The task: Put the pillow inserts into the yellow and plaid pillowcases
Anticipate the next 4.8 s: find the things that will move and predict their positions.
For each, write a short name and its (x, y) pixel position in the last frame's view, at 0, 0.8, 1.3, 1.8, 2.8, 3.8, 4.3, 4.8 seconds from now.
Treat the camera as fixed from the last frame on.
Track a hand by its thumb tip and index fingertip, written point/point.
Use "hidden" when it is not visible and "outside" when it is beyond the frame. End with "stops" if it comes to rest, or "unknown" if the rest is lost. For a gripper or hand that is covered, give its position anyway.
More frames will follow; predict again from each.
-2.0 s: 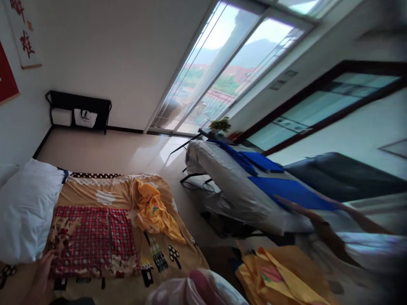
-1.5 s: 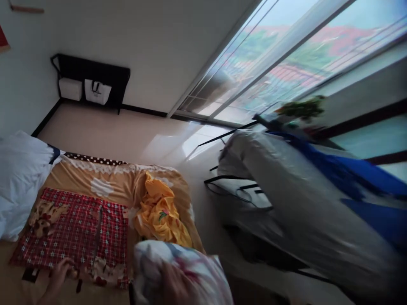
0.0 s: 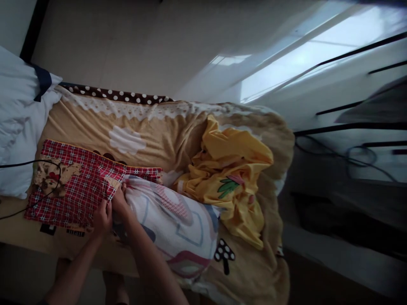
white patterned pillow insert: (172, 226) (166, 224) (161, 209) (161, 206) (150, 211) (142, 216) (136, 217) (141, 220)
red plaid pillowcase: (79, 186) (81, 190) (78, 188) (77, 191) (76, 195) (77, 193) (77, 194) (79, 201)
left hand: (108, 203)/(111, 206) (120, 185)/(119, 186) (111, 206)/(112, 205) unknown
right hand: (107, 194)/(102, 183) (132, 200)/(126, 197) (132, 240)/(127, 220) (123, 226)/(117, 215) (174, 217)/(173, 205) (161, 233)/(160, 222) (149, 228)/(146, 223) (166, 213)/(163, 201)

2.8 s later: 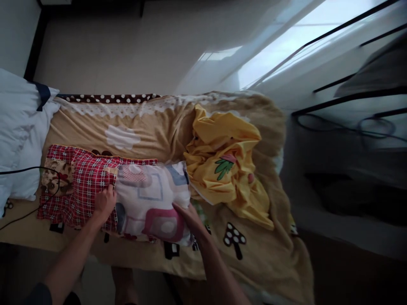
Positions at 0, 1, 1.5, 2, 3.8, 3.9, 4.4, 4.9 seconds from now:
white patterned pillow insert: (151, 201) (144, 207) (139, 208) (143, 209) (131, 205) (134, 207) stops
red plaid pillowcase: (79, 188) (81, 190) (81, 190) (82, 192) (78, 215) (77, 214) (82, 210) (78, 194)
left hand: (112, 191)/(112, 192) (100, 233)/(98, 236) (123, 240)/(122, 241) (114, 209)/(110, 206) (123, 249)/(122, 253) (115, 242)/(113, 248) (104, 181)/(101, 183) (116, 186)/(116, 187)
right hand: (173, 201)/(172, 193) (164, 221)/(163, 212) (152, 216)/(149, 214) (164, 199)/(163, 190) (145, 211)/(144, 201) (151, 213)/(149, 201) (134, 191)/(136, 184) (143, 195)/(139, 193)

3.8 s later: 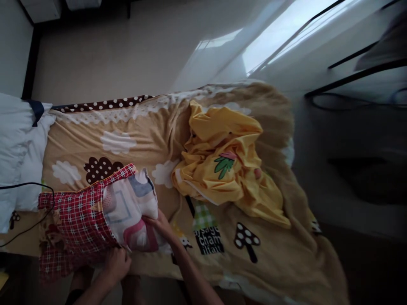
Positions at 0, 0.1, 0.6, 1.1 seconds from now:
red plaid pillowcase: (79, 225) (78, 224) (81, 220) (75, 205)
left hand: (126, 257)/(126, 261) (117, 251)/(116, 257) (101, 189)/(100, 191) (112, 194)/(113, 194)
right hand: (144, 218)/(144, 206) (150, 219)/(149, 206) (131, 197)/(133, 190) (140, 201)/(138, 198)

